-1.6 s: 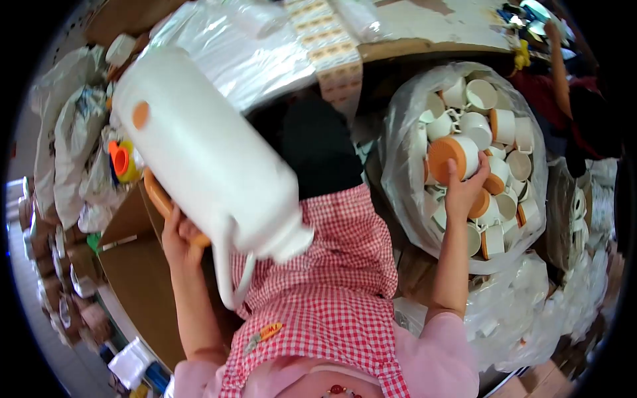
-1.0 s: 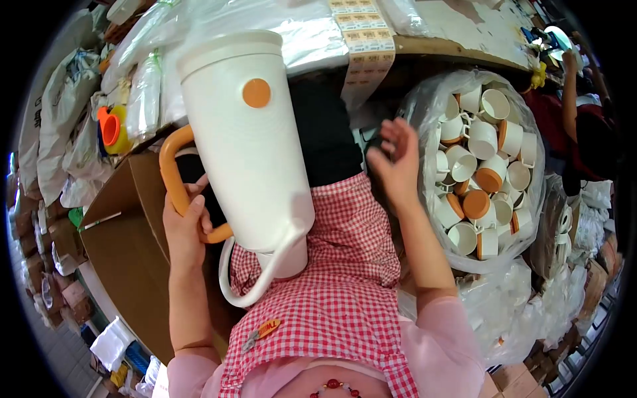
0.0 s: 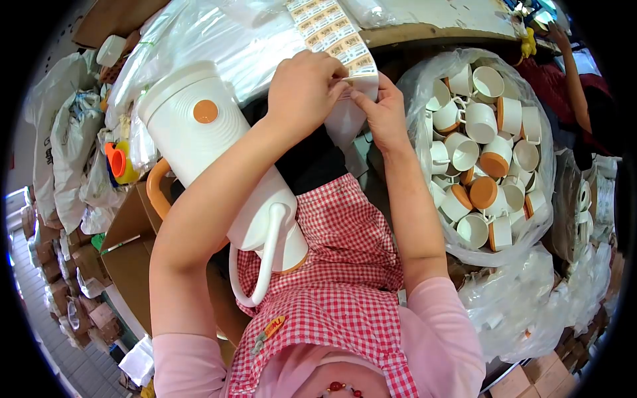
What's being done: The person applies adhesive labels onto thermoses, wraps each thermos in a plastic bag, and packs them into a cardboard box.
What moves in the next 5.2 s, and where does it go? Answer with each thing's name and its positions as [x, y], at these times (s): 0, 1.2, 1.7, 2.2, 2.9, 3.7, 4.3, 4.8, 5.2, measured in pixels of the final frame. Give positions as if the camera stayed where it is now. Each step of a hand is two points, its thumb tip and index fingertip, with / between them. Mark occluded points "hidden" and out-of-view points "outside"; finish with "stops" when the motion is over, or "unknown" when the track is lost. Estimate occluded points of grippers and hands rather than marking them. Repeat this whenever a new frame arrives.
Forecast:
white thermos with orange handle: [214, 154] [214, 154] [203, 175] [208, 150] [202, 152] [296, 178] [277, 160] [283, 157] [255, 160]
strip of adhesive labels: [336, 42] [320, 15] stops
barcode label: [356, 87] [224, 196] [120, 205] [79, 187] [155, 135] [306, 189] [121, 126] [82, 206] [69, 160]
clear plastic bag: hidden hidden hidden hidden hidden hidden [213, 74] [211, 100] [244, 42]
left hand: [344, 86]/[339, 76] [267, 155]/[267, 137] [197, 217]/[181, 205] [244, 196]/[214, 180] [240, 202]/[218, 182] [245, 111]/[243, 110] [181, 63]/[194, 64] [179, 112]/[190, 121] [184, 70]/[191, 67]
right hand: [350, 93]/[351, 76] [301, 146]/[305, 137] [263, 110]/[266, 104] [183, 105]/[189, 101] [250, 66]/[258, 64] [382, 44]/[333, 41] [240, 91]/[237, 79] [278, 63]/[269, 57] [357, 28]/[360, 23]

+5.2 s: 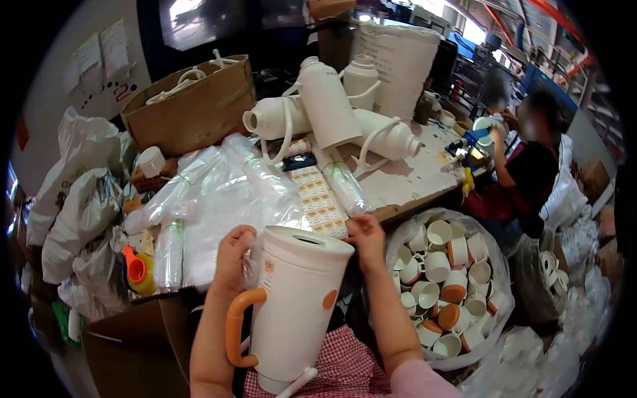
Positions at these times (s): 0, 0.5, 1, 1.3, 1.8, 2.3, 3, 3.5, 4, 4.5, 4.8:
white thermos with orange handle: [296, 303] [296, 303] [296, 303] [273, 308] [198, 315] outside hidden hidden hidden hidden hidden
white and orange cup lid: hidden hidden hidden hidden [243, 385] [157, 394] hidden hidden hidden hidden hidden
barcode label: [268, 273] [268, 273] [235, 295] [223, 303] hidden hidden hidden hidden hidden hidden hidden
clear plastic bag: [289, 227] [269, 259] [295, 243] [270, 268] [163, 292] outside hidden hidden hidden hidden hidden
white thermos shell: [326, 102] [326, 102] [326, 102] [326, 102] [326, 102] [326, 102] [326, 102] [335, 100] [348, 89] [312, 222] [312, 250]
left hand: [250, 234]/[254, 234] [270, 244]/[271, 246] [246, 278]/[245, 278] [238, 379]/[232, 377] outside outside [158, 378]/[162, 376] [182, 315]/[166, 305] [187, 298]/[167, 277] [256, 332]/[221, 300] [271, 254]/[249, 255]
right hand: [354, 223]/[355, 218] [311, 248]/[308, 240] [359, 249]/[355, 250] [306, 328]/[312, 313] [222, 366]/[220, 334] outside/[203, 390] [319, 205]/[322, 199] [346, 130]/[346, 131] [378, 130]/[367, 120] [369, 229]/[356, 231] [361, 248]/[357, 250]

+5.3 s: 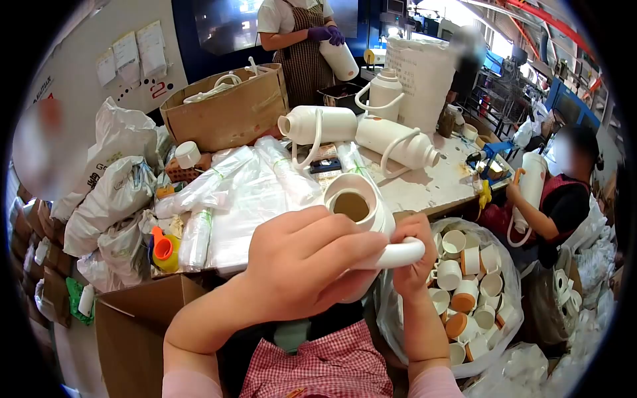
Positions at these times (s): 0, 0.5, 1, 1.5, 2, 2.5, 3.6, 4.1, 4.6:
white thermos shell: [358, 221] [461, 187] [443, 161] [446, 159] [446, 159] [446, 159] hidden hidden hidden
white thermos shell: [396, 142] [396, 142] [396, 142] [380, 135] [354, 131] [319, 211] [386, 131] [426, 134] [426, 134]
white thermos shell: [318, 125] [318, 125] [318, 125] [318, 125] [318, 125] [318, 125] [318, 125] [323, 113] [386, 136]
left hand: [359, 263]/[375, 232] [177, 283]/[167, 262] [178, 302]/[178, 301] [183, 301]/[184, 299] [254, 236]/[233, 213] [241, 228]/[247, 228] [304, 278]/[301, 273] stops
right hand: [396, 247]/[398, 231] [501, 170]/[503, 175] [454, 146]/[466, 143] [392, 142]/[391, 148] [400, 178]/[399, 194] [409, 251]/[424, 244] [387, 97]/[379, 80] [330, 132]/[328, 128] [387, 105]/[402, 104]

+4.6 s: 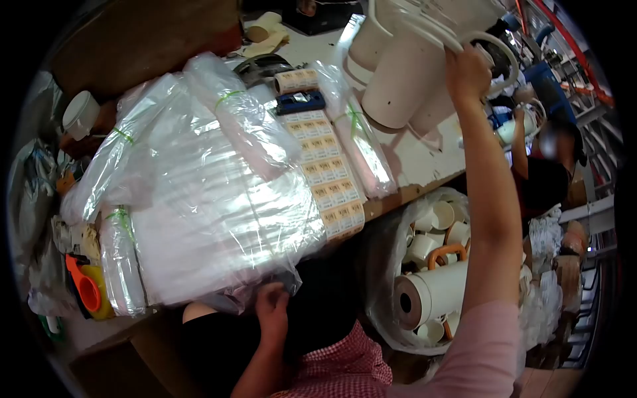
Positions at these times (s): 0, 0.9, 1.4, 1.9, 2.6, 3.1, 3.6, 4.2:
white thermos shell: [403, 75] [395, 64] stops
white thermos with orange handle: [438, 292] [438, 292] [427, 272] [450, 293] [351, 339] [298, 318] [299, 318] [201, 306]
white and orange cup lid: hidden hidden hidden hidden hidden [407, 288] [418, 295] outside
left hand: [285, 295]/[279, 286] [273, 307]/[273, 301] [303, 341]/[302, 333] [370, 361]/[370, 351] [337, 396]/[328, 384] [267, 381]/[263, 374] [263, 378]/[252, 361] [195, 383]/[202, 381]
right hand: [443, 44]/[460, 51] [483, 294]/[493, 291] [445, 224]/[444, 231] [482, 280]/[485, 273] [480, 339]/[494, 337] [396, 294]/[404, 288] [420, 297]/[420, 288] outside/[354, 371]

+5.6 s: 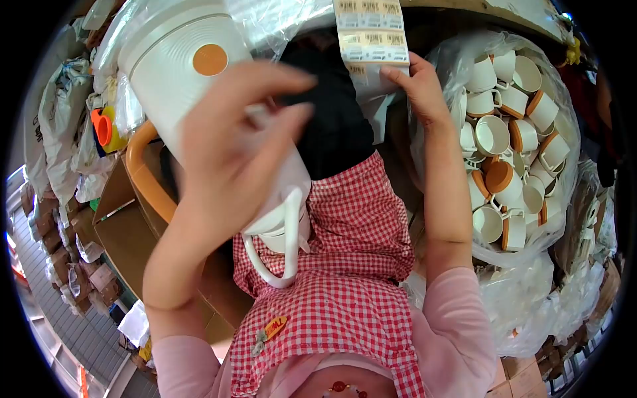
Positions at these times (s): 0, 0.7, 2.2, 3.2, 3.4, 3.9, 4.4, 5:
strip of adhesive labels: [371, 38] [378, 27] outside stops
white thermos with orange handle: [219, 109] [219, 109] [212, 124] [239, 91] [240, 93] [345, 165] [337, 151] [345, 143]
white and orange cup lid: [284, 234] [284, 234] [273, 243] hidden hidden hidden hidden hidden
barcode label: [358, 76] [413, 80] [144, 126] [145, 64] [211, 49] [381, 211] [291, 197] [276, 219]
clear plastic bag: hidden hidden hidden hidden hidden [203, 38] [231, 23] [250, 10]
left hand: [275, 113]/[277, 80] [374, 64]/[364, 51] [218, 194]/[188, 170] [268, 181]/[231, 149] [245, 191]/[220, 160] [234, 64]/[230, 65] [259, 46]/[250, 40] [235, 34]/[241, 47]
right hand: [382, 71]/[381, 56] [416, 45]/[406, 35] [249, 70]/[261, 64] [219, 41]/[236, 46] outside/[360, 9] [450, 38]/[423, 13] outside/[281, 13] [261, 29]/[268, 26]

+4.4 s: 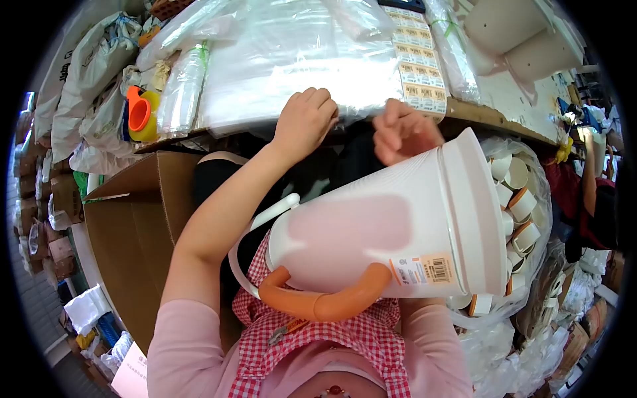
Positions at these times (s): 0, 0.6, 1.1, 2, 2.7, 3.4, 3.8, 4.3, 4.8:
white thermos with orange handle: [388, 231] [392, 225] [392, 225] [392, 225] [392, 225] [392, 225] [392, 225] [374, 202] [204, 158]
barcode label: [422, 270] [410, 279] [410, 279] [410, 279] [410, 279] [410, 279] [410, 279] [365, 244] hidden
clear plastic bag: [323, 85] [361, 94] [348, 94] [347, 95] [342, 100] [350, 109] [394, 89] [345, 178] [144, 153]
left hand: [339, 118]/[335, 110] [347, 113]/[344, 124] [335, 109]/[343, 108] [354, 119]/[355, 111] [333, 115]/[334, 118] [340, 130]/[331, 122] [301, 110]/[299, 90] [250, 312]/[238, 303] [255, 314]/[253, 304]
right hand: [437, 121]/[395, 121] [360, 114]/[365, 113] [365, 123]/[369, 123] [363, 123]/[369, 127] [352, 122]/[360, 122] [405, 119]/[400, 119] [485, 105]/[480, 102] [319, 229]/[319, 212] [218, 254]/[218, 228]

